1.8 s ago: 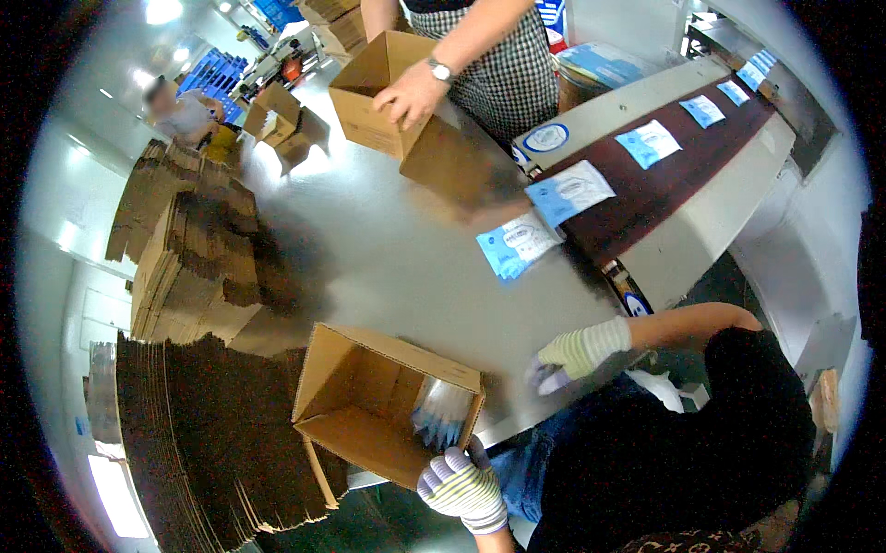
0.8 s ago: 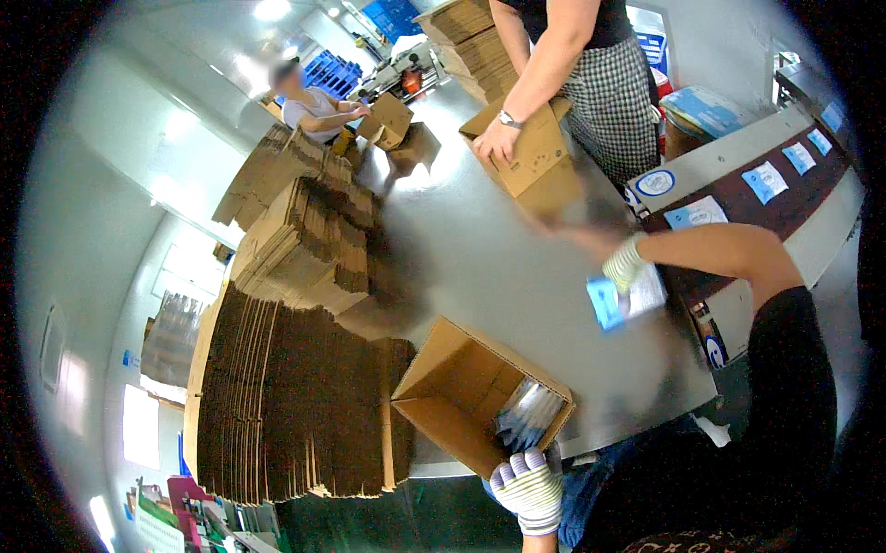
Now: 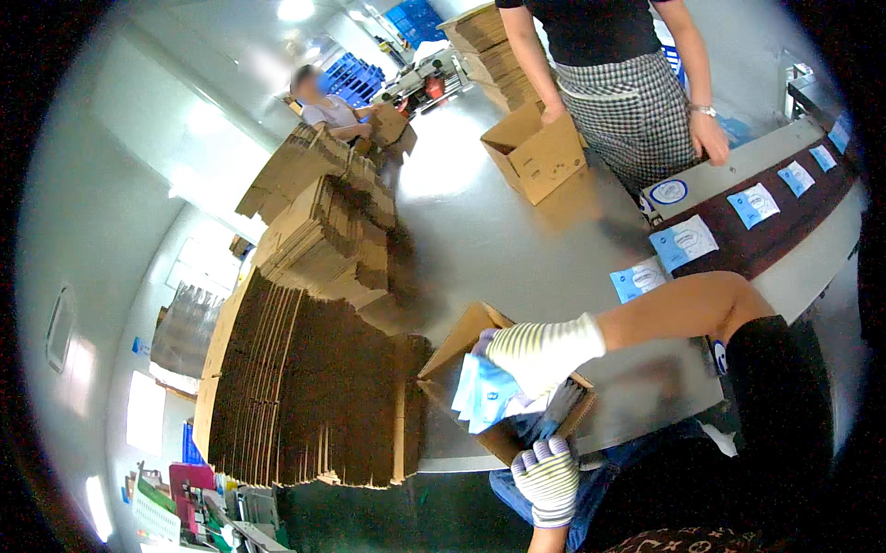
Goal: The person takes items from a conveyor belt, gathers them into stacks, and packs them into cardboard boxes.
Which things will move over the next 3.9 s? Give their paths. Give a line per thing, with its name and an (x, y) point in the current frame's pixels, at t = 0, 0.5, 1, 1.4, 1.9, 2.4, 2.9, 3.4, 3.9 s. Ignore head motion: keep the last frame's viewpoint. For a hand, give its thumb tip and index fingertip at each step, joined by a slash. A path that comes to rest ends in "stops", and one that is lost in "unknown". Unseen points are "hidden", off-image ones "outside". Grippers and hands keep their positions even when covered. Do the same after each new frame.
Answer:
brown cardboard box: (501, 387) (527, 394) (503, 342) (487, 344) (483, 384) (481, 391) (474, 412) (520, 469) (478, 415)
stack of blue and white packets: (496, 391) (486, 370) (486, 370) (486, 370) (486, 370) (486, 370) hidden hidden hidden
stack of blue and white packets: hidden hidden (606, 259) (606, 259) (609, 277) (614, 361) (453, 388) (514, 424) (488, 374)
left hand: (565, 440)/(557, 447) (575, 443)/(570, 446) (527, 422)/(523, 425) (515, 412)/(517, 420) (531, 433)/(531, 440) (545, 437)/(543, 441) (544, 439)/(538, 435) (581, 495)/(574, 493) (528, 462)/(519, 452)
right hand: (514, 392)/(491, 363) (472, 359)/(452, 343) (583, 320)/(576, 317) (585, 321)/(580, 309) (620, 242)/(599, 236) (629, 370)/(616, 337) (484, 390)/(458, 385) (519, 419)/(500, 401) (554, 461)/(543, 436)

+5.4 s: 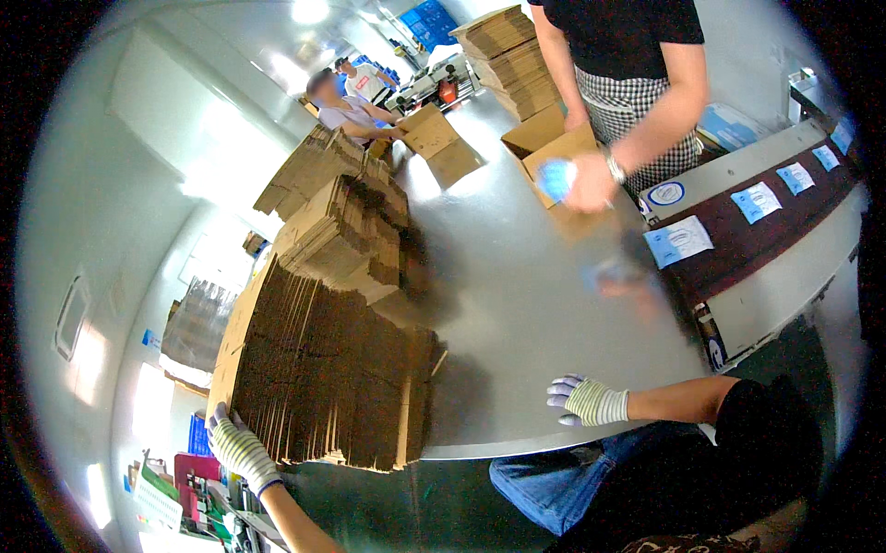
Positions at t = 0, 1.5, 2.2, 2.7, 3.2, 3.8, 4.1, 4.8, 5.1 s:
brown cardboard box: hidden (538, 342) (496, 358) (501, 358) (507, 370) (464, 348) (494, 374) (469, 364) (462, 358)
left hand: (230, 417)/(220, 408) (435, 426)/(430, 419) (464, 413)/(447, 388) (473, 396)/(476, 386) (507, 380)/(504, 365) (450, 419)/(447, 393) (510, 422)/(519, 406) (500, 422)/(481, 425) (500, 418)/(483, 417)
right hand: (562, 422)/(551, 400) (548, 282)/(547, 248) (504, 332)/(508, 283) (501, 328)/(500, 289) (536, 360)/(524, 299) (501, 346)/(508, 282) (495, 395)/(500, 366) (490, 202)/(466, 213) (500, 416)/(494, 392)

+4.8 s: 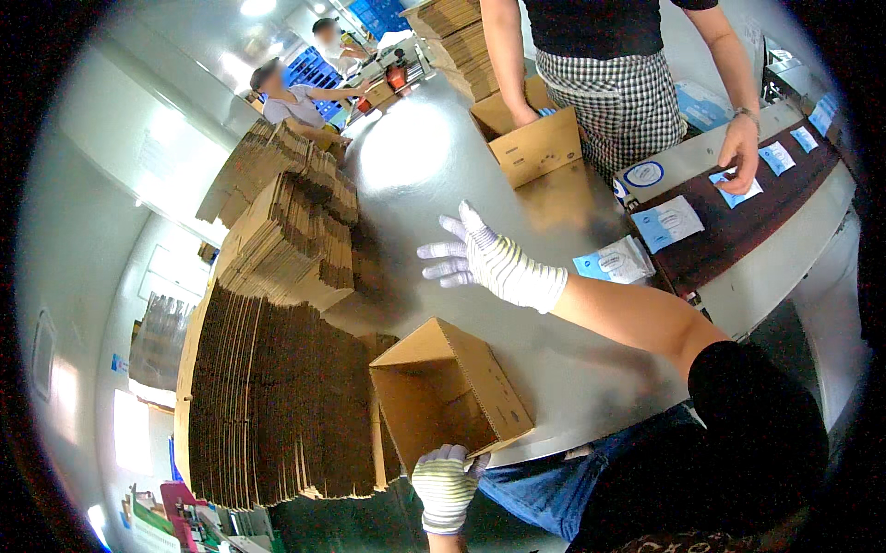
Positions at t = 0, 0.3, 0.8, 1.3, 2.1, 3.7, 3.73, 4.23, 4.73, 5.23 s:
brown cardboard box: (447, 394) (439, 391) (456, 395) (443, 396) (436, 376) (439, 381) (436, 387) (449, 382) (464, 381) (471, 382)
stack of blue and white packets: hidden hidden hidden hidden (614, 263) (600, 260) (599, 264) (603, 352) (477, 409) (517, 392)
left hand: (487, 454)/(467, 459) (486, 448)/(468, 450) (479, 461)/(470, 471) (456, 460)/(459, 471) (452, 445)/(455, 454) (471, 430)/(450, 446) (470, 432)/(451, 448) (478, 433)/(462, 451) (535, 453)/(524, 461) (537, 447)/(525, 456)
right hand: (461, 216)/(432, 225) (488, 457)/(479, 429) (512, 458)/(528, 427) (498, 454)/(518, 424) (482, 425)/(502, 408) (614, 225)/(594, 217) (614, 229)/(594, 224) (611, 366)/(592, 325) (493, 398)/(475, 381) (531, 454)/(502, 433)

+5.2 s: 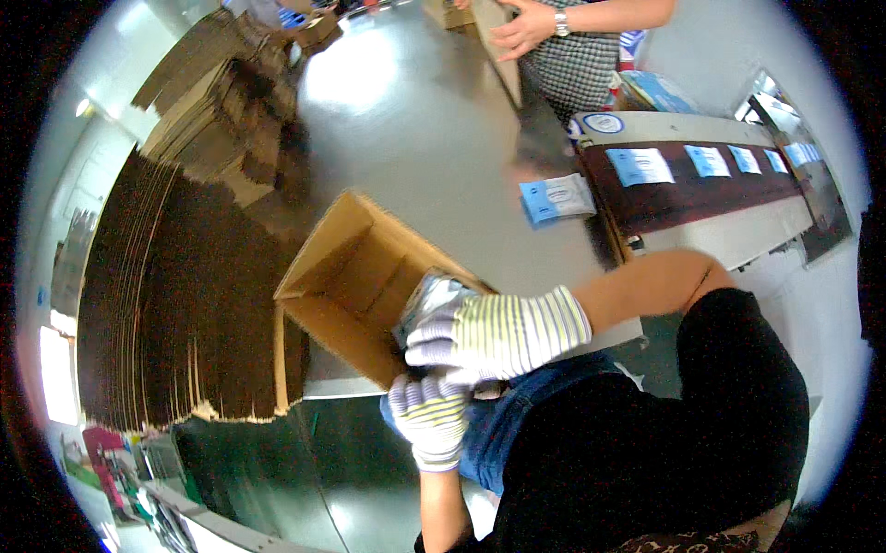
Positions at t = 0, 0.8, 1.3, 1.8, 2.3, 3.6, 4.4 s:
brown cardboard box: (377, 290) (402, 301) (386, 289) (378, 304) (366, 280) (375, 305) (374, 306)
stack of blue and white packets: (432, 307) (433, 327) stops
stack of blue and white packets: (556, 199) (556, 199) (556, 199) (535, 244) (378, 303) (389, 304) (389, 304)
stack of blue and white packets: hidden hidden hidden hidden (540, 200) (520, 199) (526, 199)
left hand: (459, 375)/(444, 387) (470, 364)/(448, 385) (455, 359)/(437, 381) (458, 369)/(434, 391) (466, 370)/(447, 388) (451, 369)/(427, 383) (435, 372)/(430, 384)
right hand: (453, 382)/(415, 353) (510, 344)/(510, 332) (551, 170)/(539, 153) (549, 263)/(552, 241) (421, 310)/(379, 270) (536, 197)/(534, 182) (545, 167)/(533, 150)

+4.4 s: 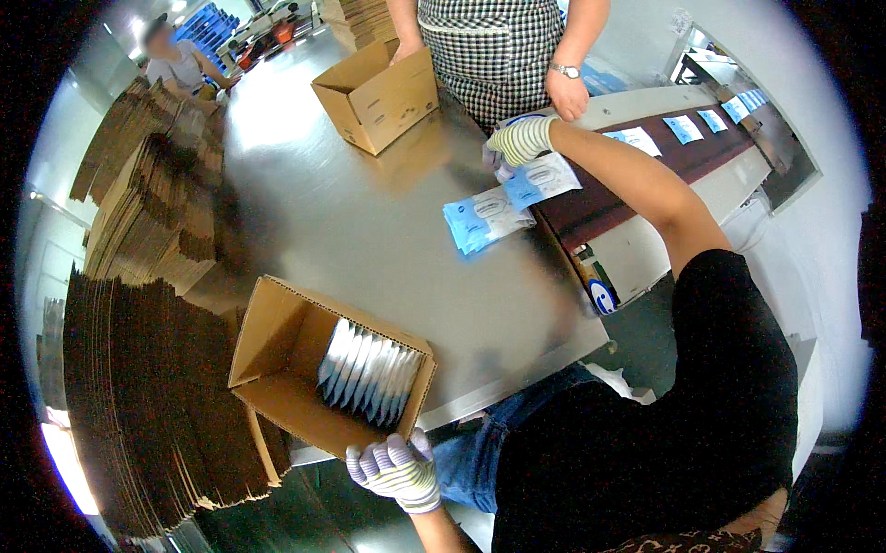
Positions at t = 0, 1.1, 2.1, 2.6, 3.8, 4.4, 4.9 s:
brown cardboard box: (332, 371) (282, 428) (230, 426) (247, 414) (217, 194) (177, 76) (177, 76)
stack of blue and white packets: (487, 220) (477, 249) (343, 323) (343, 323) hidden hidden hidden
left hand: (404, 428)/(399, 441) (441, 428)/(422, 441) (372, 437)/(368, 447) (358, 433)/(361, 444) (302, 510)/(283, 506) (104, 484)/(89, 481) (114, 499)/(100, 490)
right hand: (502, 183)/(488, 164) (492, 274)/(470, 236) (412, 429)/(412, 406) (408, 430)/(408, 406) (297, 248)/(300, 219) (430, 384)/(409, 345) (297, 237)/(303, 255)

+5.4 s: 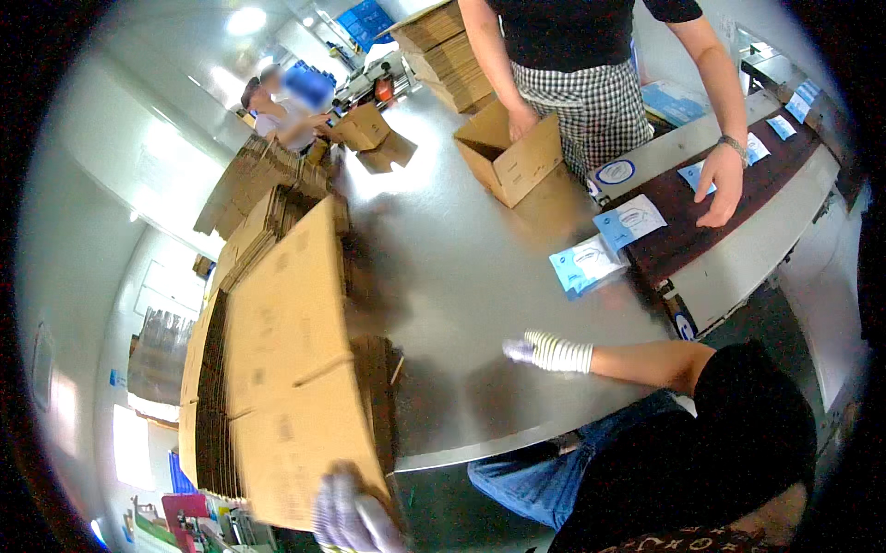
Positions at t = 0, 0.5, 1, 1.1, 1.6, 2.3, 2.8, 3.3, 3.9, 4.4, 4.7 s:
brown cardboard box: (298, 380) (434, 360) (433, 396) (433, 398) (462, 386) (427, 382) (448, 408) (450, 411) (436, 422) (427, 425) (436, 401)
left hand: (376, 502)/(345, 495) (346, 474)/(344, 464) (368, 466)/(367, 460) (379, 458)/(372, 450) (470, 422)/(454, 407) (452, 432)/(437, 415) (434, 478)/(401, 458) (490, 465)/(472, 464) (485, 469)/(464, 471) (478, 465)/(457, 465) (479, 453)/(457, 454)
right hand: (517, 344)/(503, 351) (492, 225)/(483, 219) (459, 346)/(437, 285) (454, 358)/(433, 305) (464, 349)/(470, 305) (432, 393)/(427, 337) (486, 439)/(469, 403) (521, 500)/(452, 483) (506, 523)/(434, 483) outside outside

